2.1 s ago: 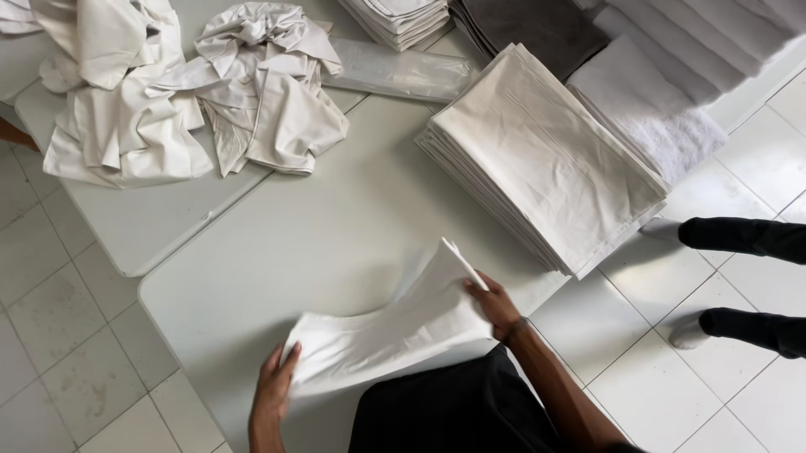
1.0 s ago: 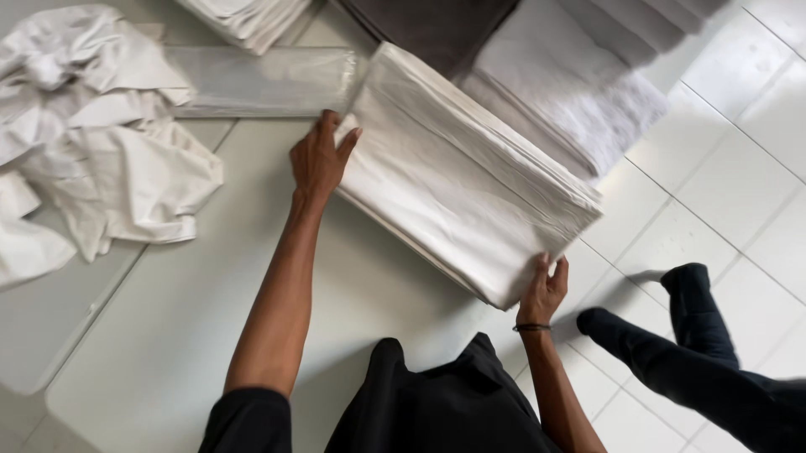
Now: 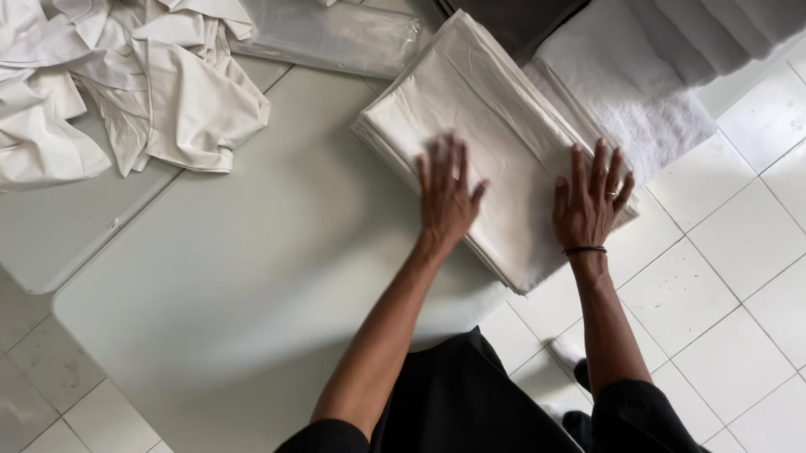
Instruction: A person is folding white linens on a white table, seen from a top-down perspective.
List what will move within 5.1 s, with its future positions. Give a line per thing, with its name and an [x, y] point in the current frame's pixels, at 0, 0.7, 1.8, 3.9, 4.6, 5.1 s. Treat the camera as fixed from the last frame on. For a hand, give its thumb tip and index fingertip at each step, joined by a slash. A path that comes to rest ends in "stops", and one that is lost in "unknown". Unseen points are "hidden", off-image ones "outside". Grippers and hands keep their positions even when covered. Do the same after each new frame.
wrinkled white pillowcase: hidden hidden hidden hidden [256, 260] [209, 317]
left hand: [490, 179]/[465, 141] [476, 171]/[443, 134] [534, 341]/[537, 318] unknown
right hand: [561, 176]/[575, 144] [564, 171]/[588, 142] [545, 100]/[563, 106] [310, 258]/[309, 243] [312, 299]/[323, 293] [276, 392]/[245, 358]

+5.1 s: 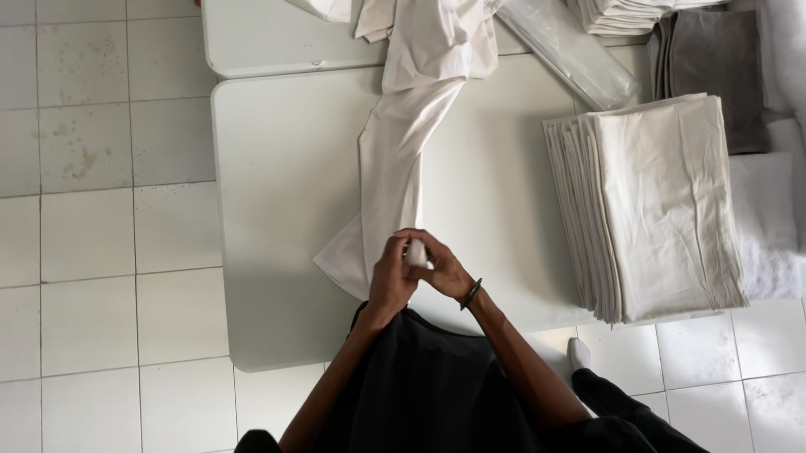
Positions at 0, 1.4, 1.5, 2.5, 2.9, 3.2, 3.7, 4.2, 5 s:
wrinkled white pillowcase: [394, 176] [372, 177] [379, 169] [402, 150] [353, 190] [351, 192] [344, 196] [351, 195] [359, 195]
left hand: [423, 270]/[414, 235] [377, 269]/[399, 260] [390, 263]/[395, 262] [318, 126]/[313, 116] [323, 230]/[309, 222] [278, 207]/[261, 203] [316, 210]/[301, 215] [398, 271]/[400, 264] [376, 219]/[352, 211]
right hand: [402, 270]/[399, 226] [386, 278]/[386, 291] [394, 283]/[396, 295] [567, 171]/[559, 182] [566, 222]/[568, 230] [566, 227]/[570, 237] [444, 220]/[440, 213] [399, 268]/[387, 235] [363, 264]/[363, 270]

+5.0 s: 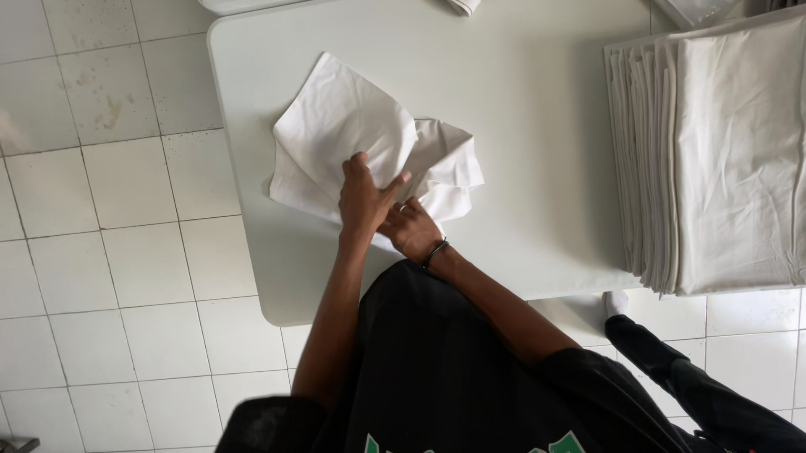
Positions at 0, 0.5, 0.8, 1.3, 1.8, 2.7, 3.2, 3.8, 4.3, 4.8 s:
wrinkled white pillowcase: [375, 145] [372, 191] [369, 193] [376, 191] [359, 173] [368, 169] [362, 167] [366, 167] [366, 164] [382, 162]
left hand: [395, 173]/[368, 164] [290, 222]/[295, 225] [319, 208]/[296, 209] [334, 177]/[329, 179] [426, 203]/[426, 204] [430, 194]/[429, 185] [428, 189]/[422, 190] [429, 190]/[431, 174] [415, 180]/[421, 177] [272, 139]/[271, 135]
right hand: [383, 221]/[384, 227] [397, 245]/[403, 237] [397, 259]/[401, 240] [453, 195]/[460, 186] [435, 183]/[425, 177] [443, 193]/[438, 196] [439, 194]/[441, 190] [438, 194]/[435, 191] [457, 187]/[454, 180] [516, 193]/[518, 189]

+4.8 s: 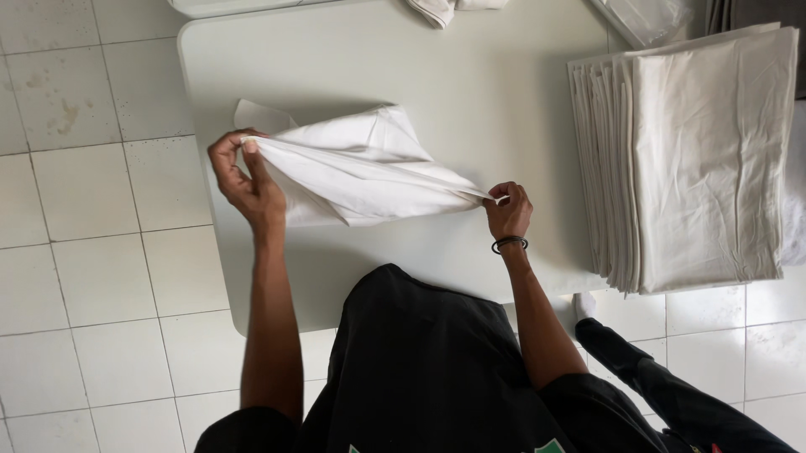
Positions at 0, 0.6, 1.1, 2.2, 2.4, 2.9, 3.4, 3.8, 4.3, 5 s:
wrinkled white pillowcase: [359, 170] [339, 172] [340, 169] [354, 179] [364, 174] [353, 179] [367, 166] [367, 171] [352, 160] [355, 160]
left hand: [246, 145]/[245, 140] [203, 133]/[199, 132] [197, 135]/[199, 132] [235, 171]/[233, 168] [340, 204]/[341, 201] [377, 231]/[369, 231] [400, 214]/[369, 164] [352, 142]/[354, 145] [402, 197]/[362, 151] [455, 206]/[461, 170]
right hand: [489, 201]/[491, 197] [469, 220]/[452, 223] [493, 193]/[474, 190] [495, 200]/[500, 195] [490, 204]/[497, 186] [392, 246]/[382, 244] [407, 253]/[393, 255] [431, 237]/[425, 236] [465, 205]/[470, 201] [485, 212]/[487, 210]

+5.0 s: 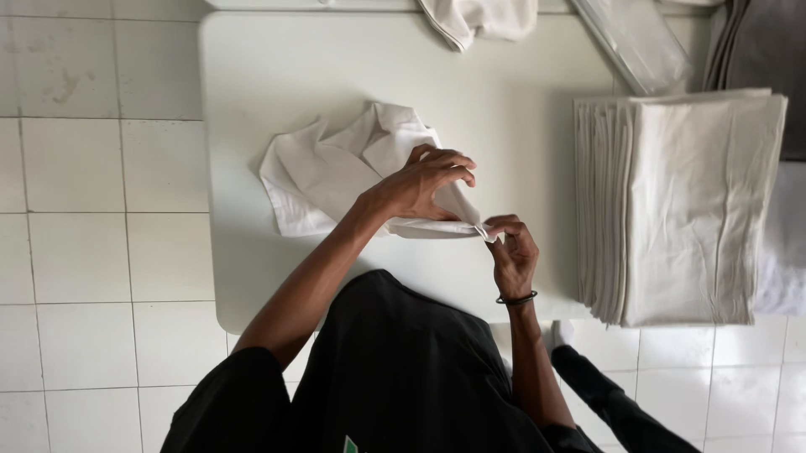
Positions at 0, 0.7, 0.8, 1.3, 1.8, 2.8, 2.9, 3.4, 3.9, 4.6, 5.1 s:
wrinkled white pillowcase: [365, 170] [371, 173] [368, 174] [387, 200] [395, 191] [388, 179] [390, 177] [400, 178] [397, 172] [400, 170] [393, 164]
left hand: [458, 226]/[467, 191] [453, 244]/[452, 233] [433, 251]/[439, 237] [382, 174]/[378, 177] [344, 118]/[332, 106] [327, 124]/[325, 118] [334, 107]/[332, 102] [347, 106]/[347, 103] [350, 100]/[349, 107] [374, 87]/[372, 96] [344, 53]/[343, 56]
right hand: [486, 235]/[488, 233] [473, 246]/[476, 246] [466, 250]/[470, 249] [474, 257]/[473, 257] [531, 235]/[529, 239] [530, 246]/[532, 248] [532, 243]/[534, 246] [537, 239]/[539, 240] [539, 243]/[541, 242] [546, 240]/[546, 237] [555, 243]/[563, 240]

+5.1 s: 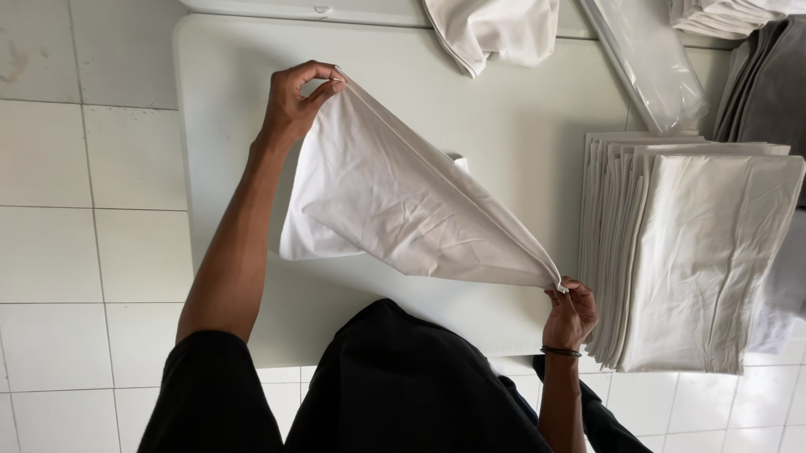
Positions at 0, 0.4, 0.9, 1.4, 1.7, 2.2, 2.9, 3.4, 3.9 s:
wrinkled white pillowcase: [393, 201] [389, 208] [401, 217] [417, 188] [417, 173] [472, 123] [369, 167] [359, 161] [359, 176]
left hand: [344, 82]/[343, 83] [328, 94]/[324, 86] [308, 93]/[305, 79] [304, 27]/[296, 30] [284, 9]/[272, 18] outside [224, 165]/[197, 169] [352, 291]/[358, 305] [335, 313]/[336, 325]
right hand: [557, 285]/[566, 284] [555, 286]/[562, 285] [561, 289]/[569, 290] [586, 249]/[596, 249] [600, 233]/[609, 229] [697, 212]/[706, 199] [382, 311]/[374, 302] [364, 315]/[354, 302] [501, 217]/[482, 229]

